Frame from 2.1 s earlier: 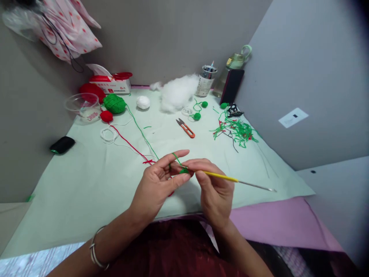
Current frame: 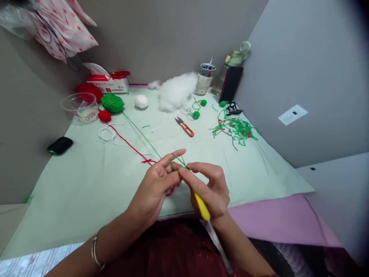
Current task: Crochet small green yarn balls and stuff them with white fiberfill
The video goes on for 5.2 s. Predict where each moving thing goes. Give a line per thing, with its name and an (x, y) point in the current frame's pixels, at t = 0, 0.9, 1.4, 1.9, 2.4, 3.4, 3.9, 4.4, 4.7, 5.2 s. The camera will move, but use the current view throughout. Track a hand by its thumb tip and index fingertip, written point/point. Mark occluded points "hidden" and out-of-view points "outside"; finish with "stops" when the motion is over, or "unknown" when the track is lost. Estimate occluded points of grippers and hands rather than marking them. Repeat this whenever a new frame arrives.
yellow-handled crochet hook: (202, 206) (224, 172) (227, 160) (235, 190) (228, 173) (201, 149) (182, 135) (174, 130) (172, 133) (162, 146)
small green crochet piece: (186, 168) (182, 166) (184, 171) (184, 169) (186, 169) (162, 150) (147, 135) (149, 132) (151, 134) (152, 137)
left hand: (188, 167)/(185, 149) (189, 168)/(188, 153) (186, 166)/(186, 158) (188, 170)/(186, 154) (192, 169)/(190, 152) (165, 141)/(161, 144) (149, 124)/(149, 130) (150, 122)/(150, 130) (151, 124)/(152, 131) (156, 127)/(155, 140)
right hand: (188, 177)/(178, 173) (199, 166)/(190, 164) (213, 159)/(200, 164) (199, 178)/(188, 172) (200, 167)/(191, 165) (174, 153)/(177, 162) (155, 133)/(160, 146) (152, 129)/(155, 138) (156, 123)/(160, 135) (160, 118)/(169, 133)

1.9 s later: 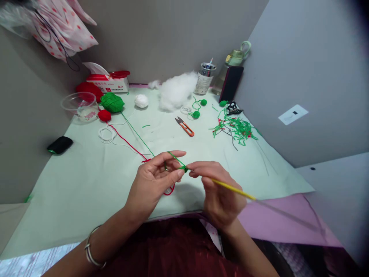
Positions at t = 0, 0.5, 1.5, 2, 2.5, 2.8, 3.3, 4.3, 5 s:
yellow-handled crochet hook: (235, 189) (228, 173) (201, 149) (182, 135) (174, 130) (172, 133) (162, 146) (163, 140) (163, 145)
small green crochet piece: (184, 168) (186, 169) (162, 149) (147, 134) (149, 132) (151, 134) (152, 136) (155, 134) (156, 136)
left hand: (188, 170)/(186, 154) (192, 169)/(190, 152) (165, 141)/(161, 144) (149, 123)/(149, 130) (150, 122)/(149, 129) (151, 123)/(151, 131) (156, 126)/(155, 140) (158, 133)/(160, 136) (159, 135)/(155, 137)
right hand: (199, 178)/(188, 172) (200, 167)/(191, 164) (174, 153)/(177, 162) (155, 133)/(160, 146) (152, 129)/(155, 137) (156, 122)/(160, 135) (160, 118)/(169, 133) (159, 130)/(159, 133) (161, 134)/(157, 134)

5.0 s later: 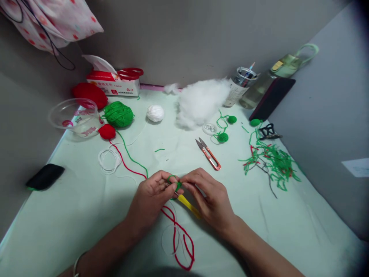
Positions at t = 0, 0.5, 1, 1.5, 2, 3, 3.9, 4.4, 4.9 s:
yellow-handled crochet hook: (189, 205) (186, 213) (183, 215) (182, 217) (184, 217) (187, 222) (185, 225) (183, 225) (182, 230)
left hand: (183, 185)/(176, 185) (181, 186)/(177, 185) (180, 183)/(175, 186) (182, 185)/(180, 185) (181, 186)/(177, 185) (182, 187)/(180, 188) (183, 185)/(177, 188) (183, 190)/(185, 189) (183, 190)/(173, 188)
right hand: (186, 184)/(180, 185) (182, 182)/(180, 186) (178, 189)/(178, 188) (183, 181)/(181, 186) (184, 186)/(177, 186) (184, 188)/(178, 187) (184, 182)/(184, 186) (189, 179)/(188, 183) (183, 189)/(178, 192)

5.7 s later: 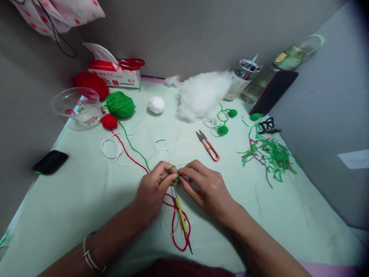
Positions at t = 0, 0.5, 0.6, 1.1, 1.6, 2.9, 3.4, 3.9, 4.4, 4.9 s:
yellow-handled crochet hook: (182, 215) (182, 217) (181, 216) (179, 215) (180, 210) (180, 212) (181, 207) (170, 207) (164, 209) (161, 213)
small green crochet piece: (176, 178) (180, 174) (180, 173) (178, 173) (181, 171) (180, 178) (180, 172) (179, 172) (177, 172) (176, 175)
left hand: (179, 174)/(176, 176) (184, 173)/(175, 173) (183, 173)/(173, 174) (180, 172)/(171, 154) (179, 171)/(181, 172) (179, 177)/(177, 176) (180, 173)/(179, 175) (179, 172)/(173, 175) (180, 173)/(177, 174) (179, 174)/(173, 173)
right hand: (182, 177)/(177, 175) (182, 169)/(183, 173) (184, 165)/(186, 170) (183, 169)/(183, 174) (185, 172)/(183, 177) (181, 173)/(180, 178) (181, 176)/(179, 174) (184, 172)/(183, 177) (183, 173)/(180, 180) (182, 175)/(179, 183)

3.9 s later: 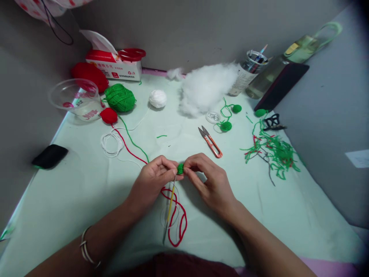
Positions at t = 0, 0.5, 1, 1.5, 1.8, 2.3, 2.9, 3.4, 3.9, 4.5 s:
yellow-handled crochet hook: (171, 203) (165, 205) (162, 209) (162, 213) (161, 214) (161, 209) (160, 208) (160, 210) (159, 221) hidden
small green crochet piece: (180, 168) (179, 168) (178, 172) (177, 176) (174, 172) (170, 164) (170, 163) (171, 165) (171, 171) outside
orange thread snips: (211, 142) (211, 142) (211, 142) (211, 142) (211, 142) (209, 140) (191, 160) (208, 147) (214, 145) (214, 145)
left hand: (181, 168)/(174, 171) (183, 170)/(178, 170) (181, 170)/(174, 170) (182, 170)/(174, 170) (178, 168)/(173, 166) (174, 160)/(168, 157) (172, 160)/(167, 158) (174, 162)/(170, 158) (174, 167)/(175, 164) unknown
right hand: (186, 169)/(185, 173) (185, 170)/(182, 176) (185, 172)/(181, 180) (186, 173)/(185, 181) (190, 170)/(188, 178) (208, 145)/(207, 140) (185, 163)/(182, 170) (199, 150)/(200, 142) (168, 198)/(156, 200) outside

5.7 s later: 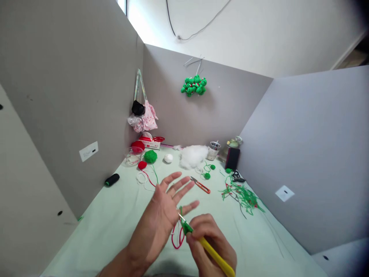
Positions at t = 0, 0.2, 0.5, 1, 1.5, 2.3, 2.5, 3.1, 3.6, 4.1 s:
yellow-handled crochet hook: (216, 256) (239, 249) (227, 241) (224, 236) (226, 235) (224, 232) (221, 231) (217, 231) (220, 232) (222, 233)
small green crochet piece: (187, 228) (210, 220) (203, 214) (202, 212) (204, 214) (201, 216) (199, 216) (195, 217) (198, 218) (200, 218)
left hand: (158, 180)/(180, 176) (191, 203)/(197, 222) (207, 210)/(205, 200) (207, 211)/(202, 203) (211, 216)/(204, 205) (206, 214)/(202, 206) (204, 214)/(201, 208) (199, 214)/(198, 209) (201, 216)/(200, 212) (206, 218)/(201, 209)
right hand: (190, 229)/(192, 241) (209, 223)/(213, 230) (206, 219)/(207, 222) (205, 218)/(207, 221) (206, 220)/(208, 220) (204, 216)/(205, 217) (201, 216)/(202, 218) (198, 217)/(199, 218) (200, 219)/(201, 221) (203, 220)/(205, 220)

